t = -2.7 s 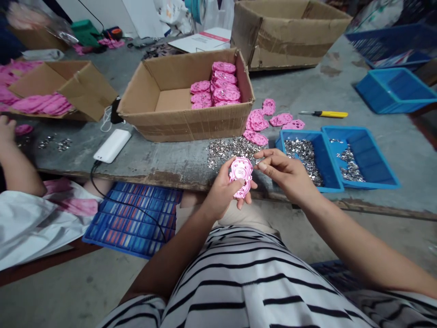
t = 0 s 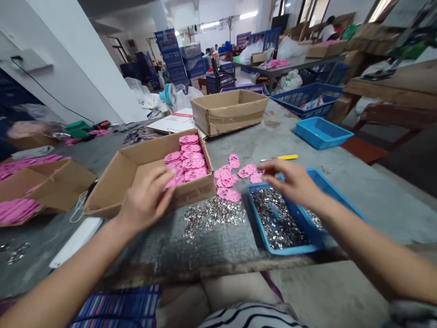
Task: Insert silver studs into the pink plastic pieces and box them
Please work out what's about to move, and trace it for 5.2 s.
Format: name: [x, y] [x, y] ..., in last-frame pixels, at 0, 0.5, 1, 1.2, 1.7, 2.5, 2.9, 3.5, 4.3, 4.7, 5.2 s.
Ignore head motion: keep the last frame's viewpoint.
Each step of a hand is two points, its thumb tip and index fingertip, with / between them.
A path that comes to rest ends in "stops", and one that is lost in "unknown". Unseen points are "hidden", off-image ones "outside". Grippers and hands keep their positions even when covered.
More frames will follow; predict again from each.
pink plastic piece: [257, 177] [256, 178] [239, 205] [223, 233] [222, 239] [218, 248] [210, 259] [207, 258] [202, 254] [204, 262] [210, 262]
left hand: [171, 186]/[179, 168] [168, 262]/[174, 246] [232, 242]/[220, 205] [233, 235]/[231, 218] [231, 243]/[228, 237] [231, 254]/[224, 243] [225, 264]/[217, 251] [219, 260]/[212, 249] [214, 261]/[206, 254] [195, 260]/[207, 249] [190, 254]/[206, 237]
right hand: [261, 183]/[254, 178] [258, 176]/[262, 178] [246, 218]/[244, 210] [244, 231]/[242, 231] [266, 214]/[264, 214] [239, 256]/[239, 258] [228, 254]/[224, 262] [217, 254]/[216, 260] [211, 263]/[221, 260] [212, 260]/[222, 263] [213, 265]/[220, 274]

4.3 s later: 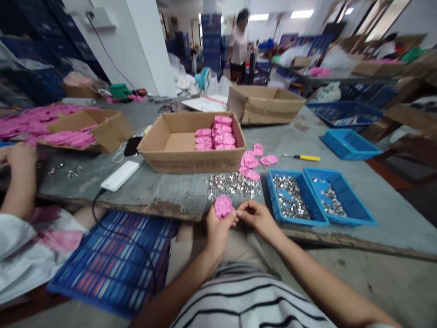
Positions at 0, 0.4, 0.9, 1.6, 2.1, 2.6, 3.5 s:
pink plastic piece: [224, 207] [228, 210] [231, 212] [235, 213] [238, 217] [231, 214] [228, 214]
left hand: [236, 211]/[228, 207] [225, 202]/[230, 203] [219, 200]/[230, 195] [225, 200]/[239, 205] [230, 204]/[244, 215] [243, 213]/[235, 210] [241, 215]/[231, 208]
right hand: [234, 211]/[239, 214] [236, 207]/[241, 215] [235, 214]/[239, 222] [267, 191]/[267, 188] [286, 194]/[281, 195] [247, 215]/[241, 218] [236, 215]/[241, 217]

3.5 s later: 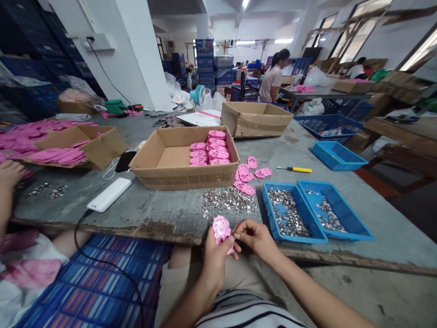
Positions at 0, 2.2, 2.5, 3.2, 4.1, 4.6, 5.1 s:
pink plastic piece: [223, 234] [223, 226] [221, 225] hidden [231, 234] stops
left hand: [237, 235]/[226, 226] [211, 231]/[221, 215] [203, 228]/[219, 216] unknown
right hand: [231, 235]/[238, 236] [228, 231]/[234, 235] [227, 231]/[234, 236] [248, 216]/[254, 216] [324, 216]/[319, 218] [326, 214]/[316, 214] [306, 203]/[307, 207]

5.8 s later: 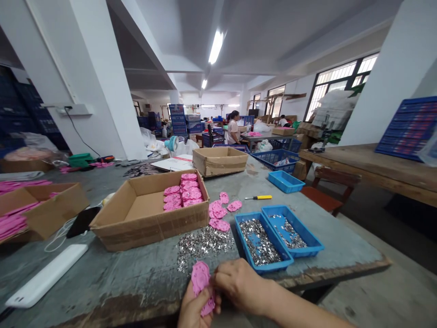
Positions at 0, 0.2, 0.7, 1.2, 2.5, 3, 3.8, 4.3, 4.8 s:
pink plastic piece: [203, 287] [203, 287] [200, 287] [197, 285] [192, 267] [187, 264] [194, 270] [196, 272] [197, 272]
left hand: [216, 284]/[209, 275] [215, 286]/[211, 269] [207, 289]/[203, 271] [208, 285]/[200, 277] [194, 268]/[196, 260] [172, 290]/[193, 247] [170, 270]/[192, 242] [172, 266]/[195, 241] [177, 264]/[197, 244]
right hand: [215, 290]/[216, 289] [212, 294]/[214, 292] [207, 294]/[202, 286] [211, 294]/[202, 287] [204, 265]/[211, 272] [196, 265]/[201, 273] [202, 264]/[204, 269] [201, 268]/[206, 275] [202, 270]/[208, 274]

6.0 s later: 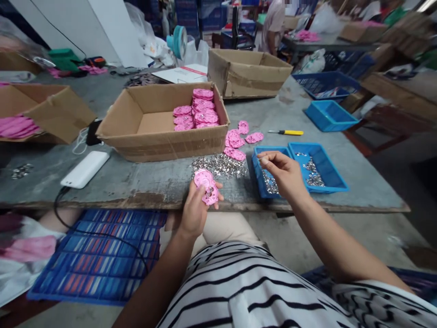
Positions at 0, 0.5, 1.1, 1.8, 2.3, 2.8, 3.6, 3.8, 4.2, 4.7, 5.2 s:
pink plastic piece: [206, 187] [198, 184] [201, 193] [210, 194] [213, 195] [212, 195] [213, 199] [206, 188] [206, 195] stops
left hand: [207, 183]/[209, 178] [194, 180]/[199, 172] [204, 195]/[200, 172] [222, 184]/[218, 183] [224, 183]/[223, 186] [222, 182]/[221, 186] [218, 181]/[221, 187] [204, 183]/[210, 176] [216, 209]/[206, 184] [215, 208]/[210, 180] [216, 208]/[212, 178]
right hand: [261, 161]/[261, 164] [243, 167]/[240, 169] [251, 168]/[249, 169] [218, 184]/[223, 186] [218, 182]/[222, 185] [218, 179]/[223, 184] [219, 182]/[224, 186] [222, 178]/[227, 183] [217, 191]/[221, 195] stops

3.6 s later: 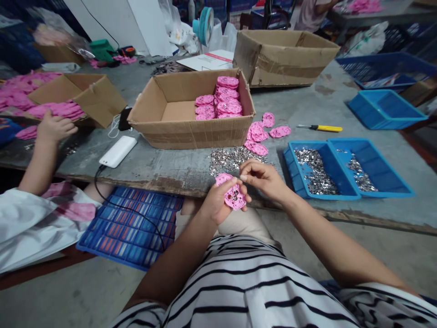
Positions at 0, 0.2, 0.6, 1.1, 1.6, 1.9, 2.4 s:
pink plastic piece: [231, 191] [226, 180] [226, 186] [226, 187] [227, 188] [228, 188] [222, 182]
left hand: [238, 175]/[240, 181] [224, 175]/[230, 168] [236, 202]/[226, 176] [235, 201]/[230, 172] [235, 201]/[232, 170] [233, 203]/[231, 171] [236, 187]/[228, 172]
right hand: [239, 176]/[244, 180] [243, 171]/[247, 177] [237, 184]/[241, 189] [234, 185]/[240, 190] [235, 187]/[242, 191] [235, 186]/[241, 191] [233, 183]/[238, 185]

